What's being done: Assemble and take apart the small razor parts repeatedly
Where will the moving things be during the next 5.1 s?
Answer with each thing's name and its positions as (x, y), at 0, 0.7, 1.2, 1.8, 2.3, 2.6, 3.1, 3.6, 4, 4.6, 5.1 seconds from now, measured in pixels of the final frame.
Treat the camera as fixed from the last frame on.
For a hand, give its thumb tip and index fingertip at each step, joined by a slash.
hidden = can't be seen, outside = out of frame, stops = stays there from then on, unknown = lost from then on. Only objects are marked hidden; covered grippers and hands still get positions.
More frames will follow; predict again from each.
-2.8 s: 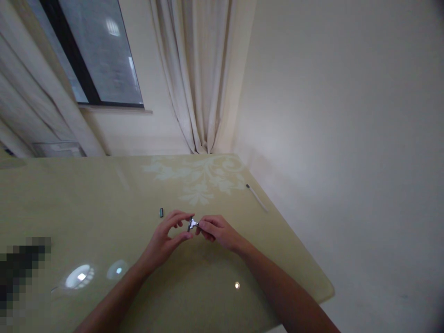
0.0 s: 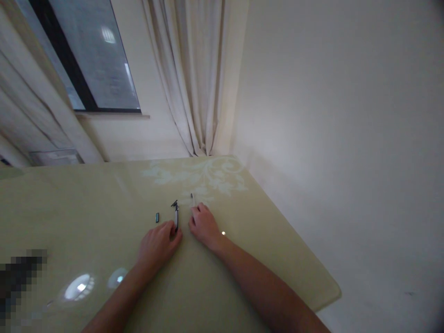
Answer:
silver and black razor handle: (176, 217) (177, 218) (176, 220) (196, 226) (202, 232) (202, 237) (201, 235) (201, 234) (217, 214) (241, 196) (236, 198)
green and black razor cartridge: (174, 203) (175, 203) (175, 204) (198, 202) (190, 223) (188, 231) (187, 231) (187, 229) (196, 221) (223, 203) (225, 203)
left hand: (178, 230)/(173, 238) (180, 230)/(171, 240) (181, 228)/(171, 237) (194, 239)/(187, 249) (191, 236)/(194, 216) (190, 241)/(190, 219) (190, 241)/(192, 224) (188, 235)/(188, 219) (197, 226)/(196, 213) (223, 207)/(220, 199) (181, 212)/(180, 208)
right hand: (192, 218)/(189, 216) (199, 219)/(203, 221) (194, 230)/(202, 234) (201, 215)/(193, 226) (199, 228)/(199, 244) (198, 230)/(201, 250) (197, 232)/(206, 246) (196, 231)/(207, 244) (214, 202)/(216, 219) (243, 185)/(239, 199) (235, 188)/(233, 203)

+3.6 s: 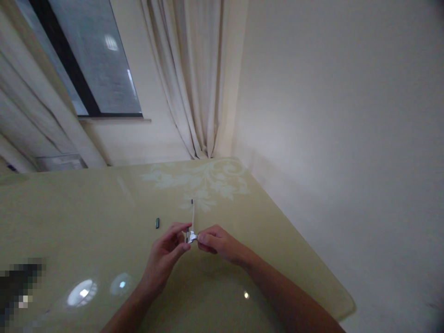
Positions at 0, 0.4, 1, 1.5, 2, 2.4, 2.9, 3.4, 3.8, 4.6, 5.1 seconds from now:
silver and black razor handle: (203, 240) (219, 219) (244, 200) (238, 202) (221, 217) (207, 235) (208, 236) (209, 240) (205, 254) (208, 235) (207, 235)
green and black razor cartridge: (157, 223) (157, 223) (157, 223) (157, 222) (157, 222) (187, 242) (191, 244) (191, 242) (193, 249) (190, 240) (192, 241)
green and black razor cartridge: (187, 236) (197, 227) (225, 206) stops
left hand: (189, 241)/(189, 225) (198, 231)/(197, 218) (225, 210)/(222, 202) (182, 217)/(181, 212) (160, 224)/(158, 220) (192, 251)/(189, 233) (193, 255)/(192, 233) (187, 238)/(189, 254) (192, 246)/(194, 254) (193, 253)/(191, 234) (193, 254)/(192, 234)
right hand: (198, 237)/(209, 251) (216, 207)/(218, 224) (245, 188)/(241, 203) (237, 191)/(236, 206) (218, 205)/(219, 223) (192, 239)/(189, 244) (192, 245)/(194, 247) (195, 250)/(197, 246) (194, 260)/(192, 245) (191, 243)/(196, 245) (190, 245)/(196, 243)

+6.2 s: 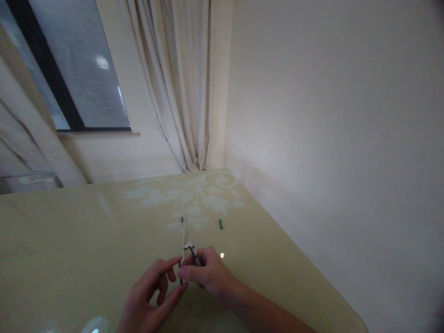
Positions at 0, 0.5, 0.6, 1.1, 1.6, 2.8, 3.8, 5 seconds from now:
silver and black razor handle: (196, 259) (194, 266) (191, 266) (188, 269) (190, 269) (191, 268) stops
green and black razor cartridge: (180, 273) (168, 260) (168, 261) (169, 263) (172, 265) (172, 269) stops
left hand: (183, 283)/(180, 259) (169, 271)/(173, 250) (168, 273)/(173, 250) (168, 277)/(171, 251) (173, 278)/(176, 251) (177, 284)/(177, 255) stops
right hand: (176, 272)/(186, 272) (188, 251)/(176, 272) (184, 259)/(175, 272) (183, 267)/(176, 278) (185, 265)/(177, 278) (184, 268)/(187, 289) (186, 271)/(187, 288) (185, 272)/(183, 286)

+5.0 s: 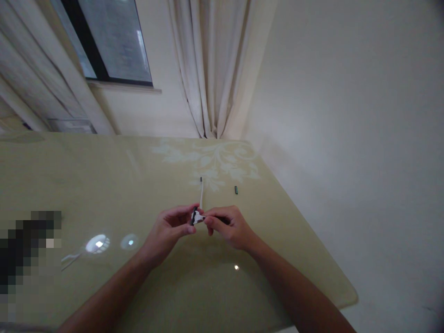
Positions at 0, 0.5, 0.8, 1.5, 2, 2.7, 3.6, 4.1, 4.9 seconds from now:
silver and black razor handle: (212, 219) (213, 219) (212, 219) (210, 219) (211, 219) (212, 216) (248, 188) (248, 191) (251, 194)
green and black razor cartridge: (194, 216) (194, 216) (192, 218) (191, 219) (192, 219) (194, 215) (243, 176) (243, 180) (247, 180)
white toothbrush with dark bristles: (202, 195) (202, 195) (202, 195) (202, 195) (202, 195) (202, 195) (202, 195) (200, 197) (259, 180)
left hand: (198, 229)/(196, 206) (197, 229)/(196, 206) (197, 230)/(196, 207) (194, 230)/(194, 207) (196, 230)/(195, 207) (197, 224)/(196, 205) (204, 210)/(195, 211) (200, 202)/(195, 209) (232, 194)/(228, 182)
right hand: (205, 220)/(201, 229) (205, 219)/(202, 229) (205, 220)/(202, 231) (203, 221)/(204, 236) (204, 221)/(196, 225) (205, 215)/(198, 221) (244, 182)/(243, 184) (244, 186)/(244, 188) (255, 174)/(251, 187)

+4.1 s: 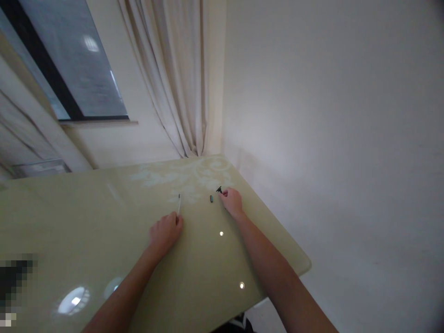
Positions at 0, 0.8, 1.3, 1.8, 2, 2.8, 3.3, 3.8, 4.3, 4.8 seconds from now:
green and black razor cartridge: (212, 199) (212, 199) (187, 222) (180, 223) (182, 223) (185, 229) (183, 230) (170, 214) stops
white toothbrush with dark bristles: (178, 212) (226, 185) (211, 193) (193, 213) (194, 214) (194, 214) (190, 216) (190, 209) (191, 211) (191, 215)
left hand: (180, 217)/(177, 225) (210, 203)/(207, 194) (192, 226)/(188, 218) (185, 231)/(179, 222) (186, 230)/(181, 222) (188, 235)/(184, 233) (188, 234)/(190, 221) (176, 218)/(174, 211) stops
right hand: (221, 194)/(221, 196) (223, 181)/(223, 193) (202, 195)/(206, 209) (183, 222)/(185, 229) (186, 222)/(188, 229) (188, 229)/(191, 231) (182, 226)/(185, 231) (197, 211)/(186, 204) (196, 214)/(185, 207) (195, 216)/(186, 210)

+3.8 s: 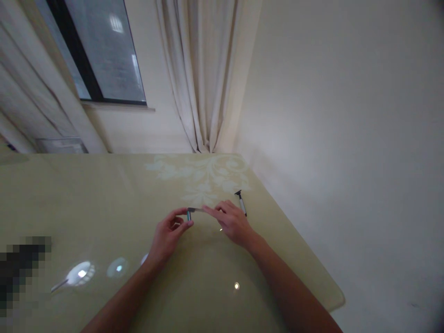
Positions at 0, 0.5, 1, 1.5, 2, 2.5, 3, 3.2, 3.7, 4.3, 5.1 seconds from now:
green and black razor cartridge: (189, 216) (190, 219) (190, 217) (191, 219) (193, 219) (192, 220) (190, 217) (190, 216) (189, 212) (190, 205) (191, 208)
white toothbrush with dark bristles: (210, 213) (209, 214) (210, 219) (211, 213) (215, 212) (214, 214) (212, 212) (210, 213) (209, 211) (211, 203) (212, 208)
left hand: (193, 219)/(189, 210) (194, 221)/(191, 212) (194, 222)/(191, 212) (195, 222)/(191, 212) (195, 224)/(192, 214) (195, 224)/(193, 213) (192, 220)/(190, 211) (191, 218)/(190, 209) (191, 216)/(190, 206) (192, 210)/(191, 201) (194, 213)/(192, 203)
right hand: (215, 214)/(203, 205) (213, 217)/(201, 208) (212, 219)/(203, 212) (213, 218)/(204, 212) (215, 216)/(209, 212) (214, 217)/(208, 215) (214, 215)/(208, 212) (212, 214)/(207, 210) (209, 212)/(205, 207) (212, 207)/(207, 204) (210, 211)/(206, 207)

